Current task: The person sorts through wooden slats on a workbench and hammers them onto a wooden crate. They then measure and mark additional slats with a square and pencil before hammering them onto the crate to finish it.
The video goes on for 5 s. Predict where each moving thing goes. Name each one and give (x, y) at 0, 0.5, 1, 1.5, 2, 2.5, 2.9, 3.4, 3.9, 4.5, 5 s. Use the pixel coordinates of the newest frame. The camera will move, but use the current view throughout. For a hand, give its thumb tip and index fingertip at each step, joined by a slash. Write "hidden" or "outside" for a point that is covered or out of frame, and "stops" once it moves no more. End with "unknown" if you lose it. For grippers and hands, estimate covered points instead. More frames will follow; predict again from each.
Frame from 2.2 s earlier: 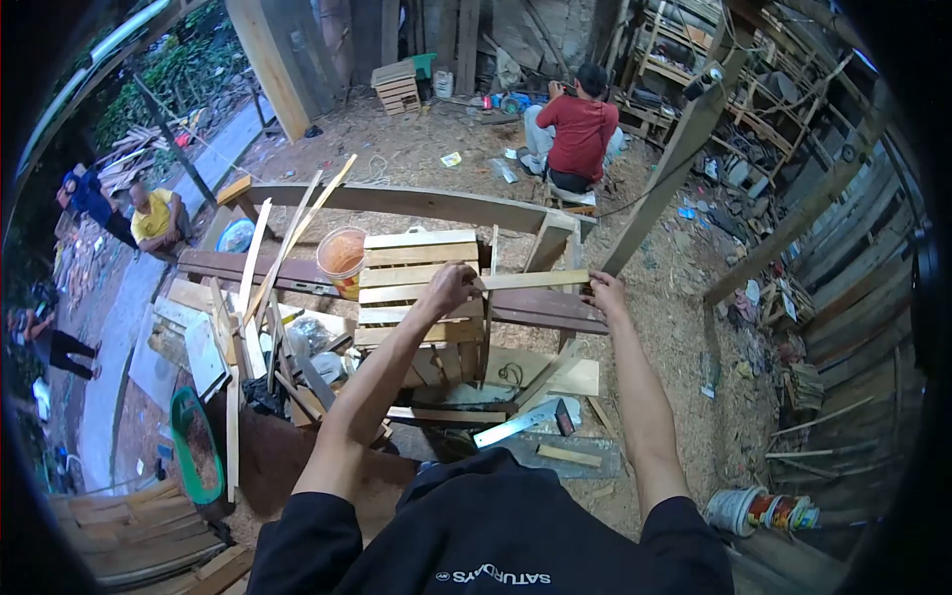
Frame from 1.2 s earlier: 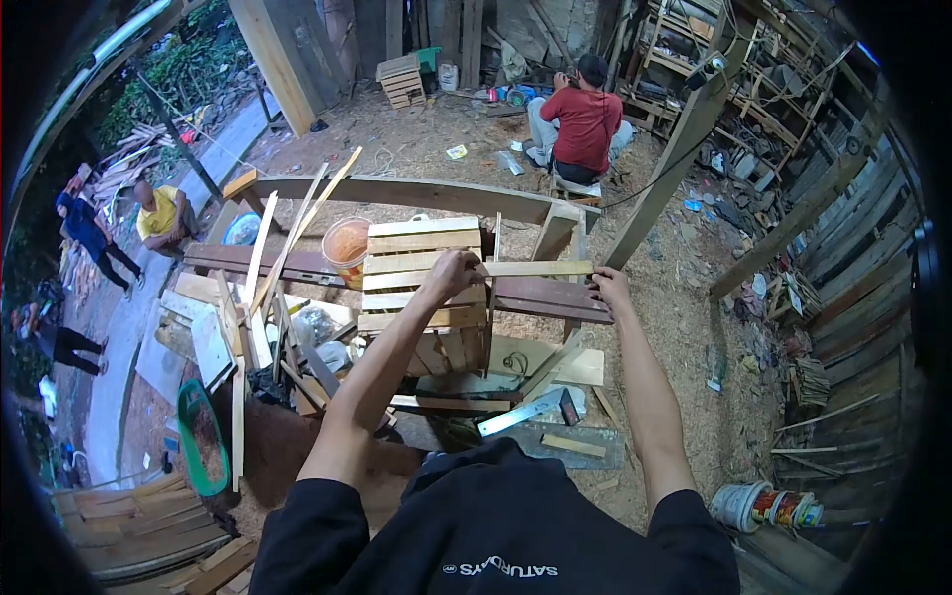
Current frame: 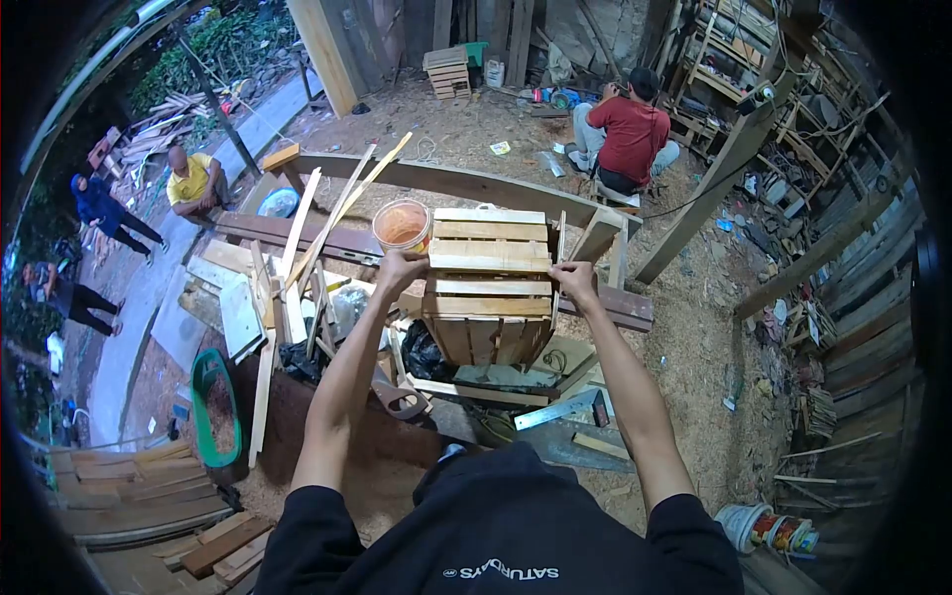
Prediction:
long pale wooden slat: (489, 263) (489, 263) (517, 262) (561, 266) (573, 266) (570, 267) (572, 266) (571, 266) (569, 266) (596, 274) (602, 453)
left hand: (425, 261)/(425, 262) (426, 259)/(426, 258) (459, 262)/(456, 258) (510, 264)/(505, 261) (525, 268)/(526, 261) (525, 272)/(522, 264) (526, 276)/(524, 261) (524, 276)/(523, 261) (522, 275)/(522, 259) (540, 277)/(539, 270) (579, 443)/(585, 436)
right hand: (548, 268)/(550, 268) (548, 264)/(551, 267) (577, 267)/(578, 271) (620, 272)/(620, 273) (625, 272)/(627, 271) (595, 270)/(596, 253) (552, 273)/(553, 259) (551, 273)/(553, 257) (552, 273)/(552, 257) (579, 282)/(573, 263) (615, 469)/(618, 454)

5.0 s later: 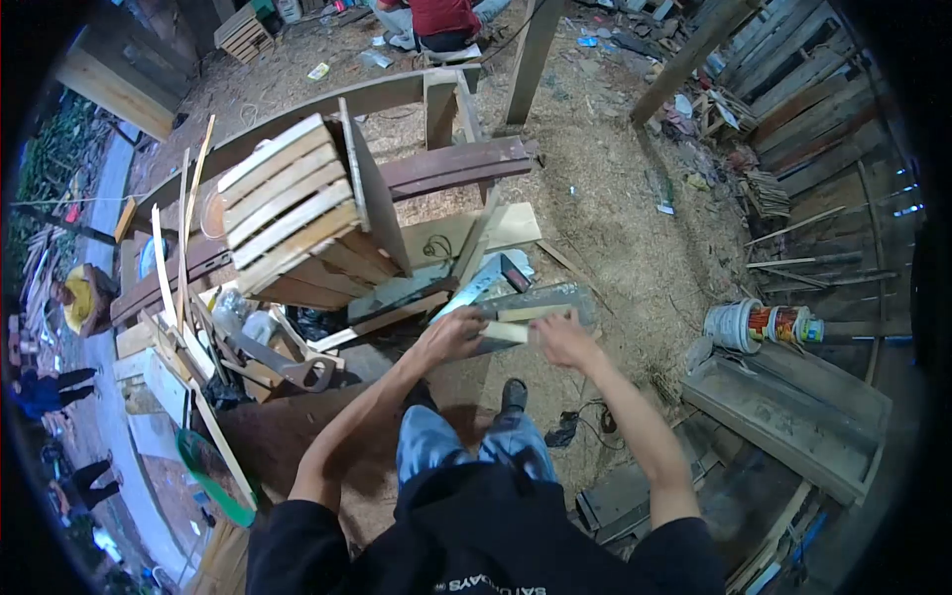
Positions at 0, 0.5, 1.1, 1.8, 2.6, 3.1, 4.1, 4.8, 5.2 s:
long pale wooden slat: (518, 335) (531, 344) (534, 333) (526, 326) (528, 326) (516, 324) (504, 316) stops
short pale wooden slat: (534, 312) (534, 312) (534, 312) (534, 312) (530, 313) (529, 316) (514, 324) (509, 329) (508, 329)
left hand: (481, 338)/(485, 326) (502, 347)/(504, 338) (498, 342)/(499, 331) (497, 333)/(492, 316) (505, 333)/(507, 307) (529, 338)/(512, 333) (517, 334)/(525, 312) stops
right hand: (546, 344)/(541, 326) (566, 344)/(564, 333) (581, 330)/(583, 325) (575, 324)/(578, 315) (571, 325)/(568, 301) (557, 347)/(569, 325) (550, 313)/(552, 303) stops

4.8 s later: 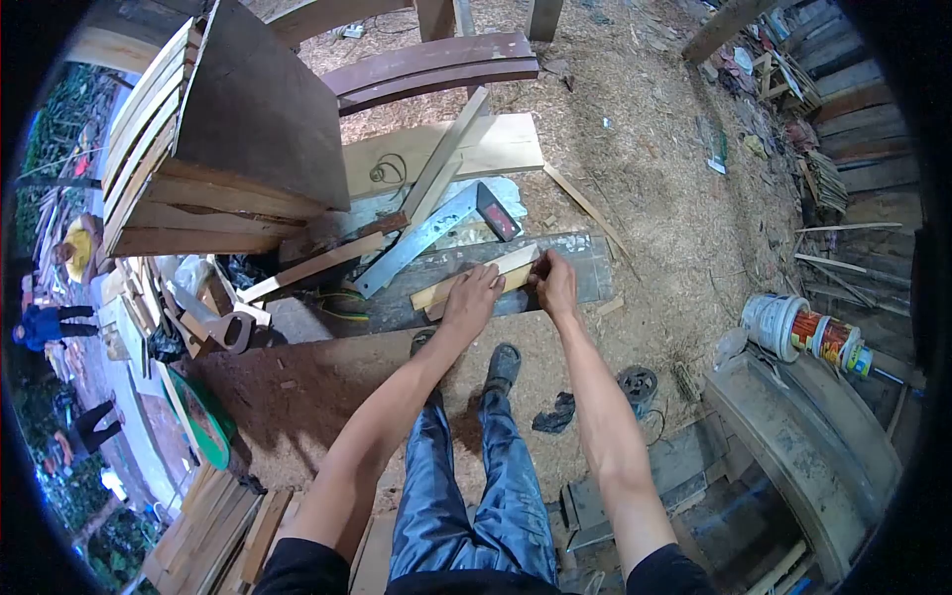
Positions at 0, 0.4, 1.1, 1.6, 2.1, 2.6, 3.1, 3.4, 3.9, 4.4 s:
short pale wooden slat: (483, 292) (482, 293) (431, 270) (440, 265) stops
weathered flat wooden strip: (443, 153) (443, 153) (443, 153) (449, 146) (480, 151) (532, 227) (568, 252) (595, 260) (571, 291) (289, 363)
dark rough wooden stick: hidden hidden hidden hidden hidden hidden (379, 262) (430, 263) (336, 351) (188, 409)
left hand: (490, 295)/(498, 279) (485, 300)/(501, 280) (438, 278)/(444, 258) (424, 201)/(409, 182) (439, 209)/(431, 186) (461, 273)/(453, 264) (463, 259)/(456, 246) (526, 258)/(505, 250) (386, 286)/(391, 335) (192, 438)/(213, 423)
right hand: (541, 274)/(542, 266) (538, 278)/(543, 269) (538, 272)/(535, 256) (512, 264)/(513, 244) (523, 222)/(529, 211) (540, 220)/(543, 222) (599, 239)/(588, 239) (634, 262)/(646, 251) (612, 354)/(649, 334) (282, 460)/(324, 450)

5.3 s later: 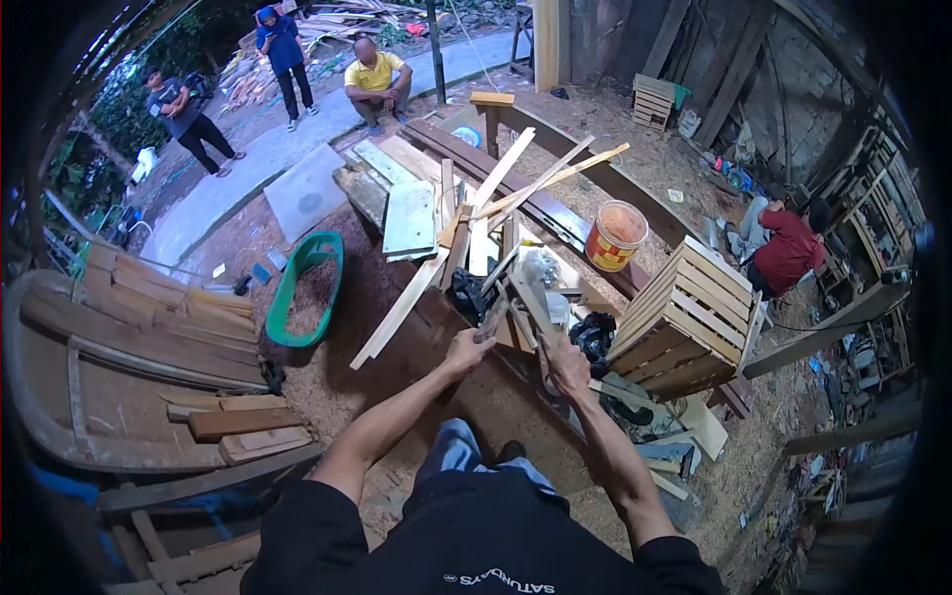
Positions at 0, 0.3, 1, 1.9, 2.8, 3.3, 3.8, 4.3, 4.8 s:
weathered flat wooden strip: (537, 312) (475, 266) (450, 229) (447, 239) stops
dark rough wooden stick: (486, 327) (442, 293) (417, 234) hidden hidden hidden hidden hidden hidden
long grey-brown wooden slat: hidden hidden hidden (512, 235) (533, 228) (580, 232) (681, 315) (756, 361) (754, 374)
left hand: (496, 339)/(488, 337) (453, 289)/(449, 304) (422, 238)/(415, 241) (506, 213)/(510, 207) (525, 203)/(526, 202) (547, 194)/(549, 196) (640, 251)/(640, 253) (760, 303)/(754, 302) (744, 343)/(760, 320)
right hand: (543, 337)/(562, 348) (485, 279)/(501, 299) (462, 251)/(462, 247) (531, 280)/(533, 282) (543, 262)/(548, 260) (611, 280)/(614, 285) (713, 381)/(710, 383) (746, 427)/(743, 425) (739, 422)/(738, 420)

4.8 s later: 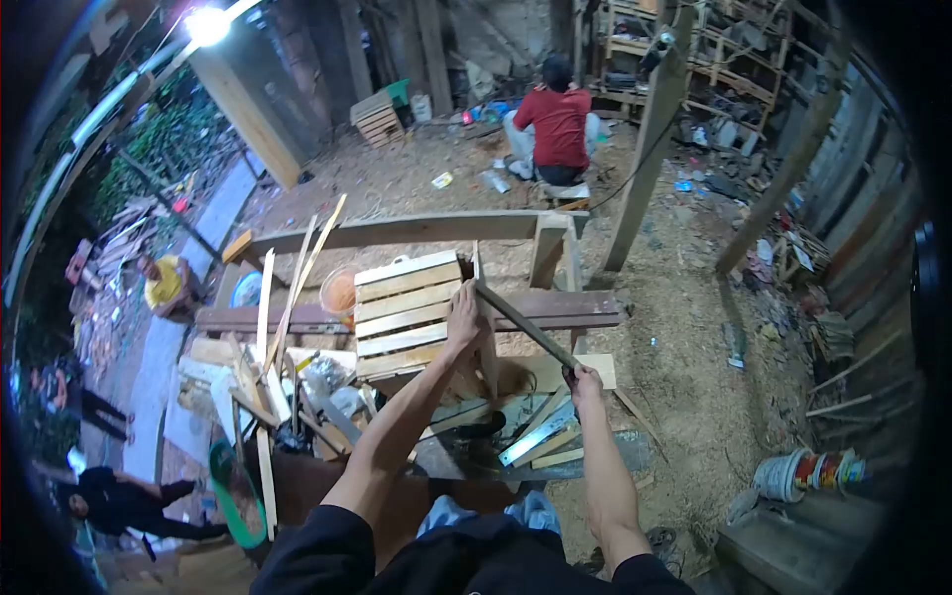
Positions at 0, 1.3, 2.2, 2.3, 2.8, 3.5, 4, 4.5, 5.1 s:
long grey-brown wooden slat: (527, 326) (396, 312) (527, 332) (519, 323) (388, 305) (274, 416) (250, 412) (260, 389) (256, 402)
left hand: (479, 316)/(474, 281) (345, 298)/(343, 281) (483, 303)/(483, 290) (465, 302)/(464, 286) (322, 313)/(324, 308) (247, 442)/(242, 433) (228, 425)/(224, 419) (232, 390)/(232, 384) (276, 411)/(276, 403)
right hand: (576, 362)/(576, 361) (454, 329)/(456, 332) (574, 358)/(573, 355) (577, 344)/(578, 343) (477, 296)/(481, 295) (300, 400)/(298, 385) (275, 402)/(271, 391) (287, 396)/(288, 388) (322, 427)/(324, 419)

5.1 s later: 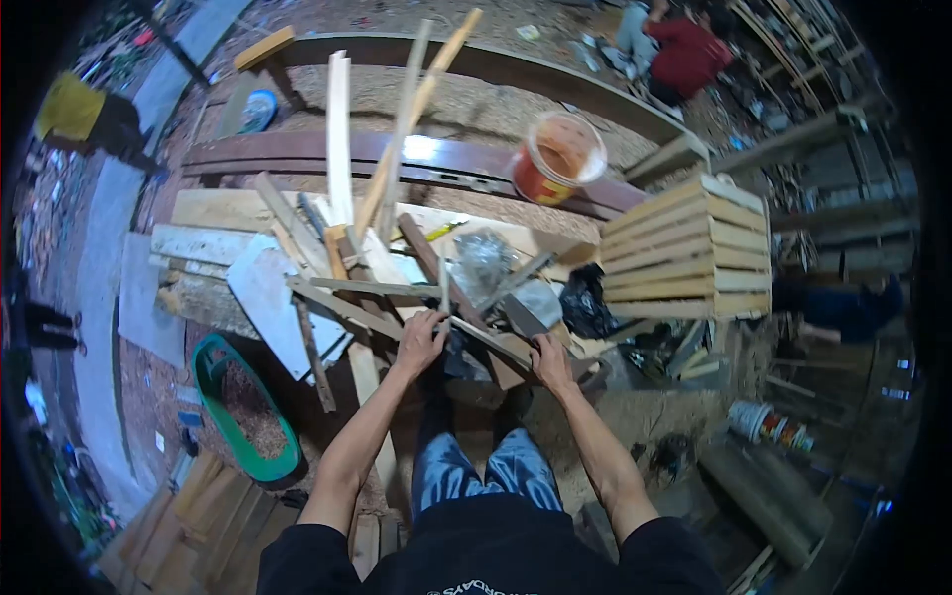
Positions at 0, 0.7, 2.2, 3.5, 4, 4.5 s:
long pale wooden slat: (697, 371) (697, 371) (697, 371) (730, 375) (774, 325) (752, 249)
hammer with pale wooden handle: (443, 290) (457, 295) (701, 385) (740, 356) (783, 308) (771, 234)
left hand: (446, 330)/(444, 316) (510, 354)/(515, 343) (693, 386)/(694, 379) (729, 383)/(725, 376) (779, 334)/(769, 326) (746, 250)/(735, 244)
right hand: (533, 349)/(536, 338) (552, 382)/(553, 377) (712, 400)/(710, 402) (753, 371)/(750, 370) (794, 330)/(788, 331) (784, 263)/(780, 264)

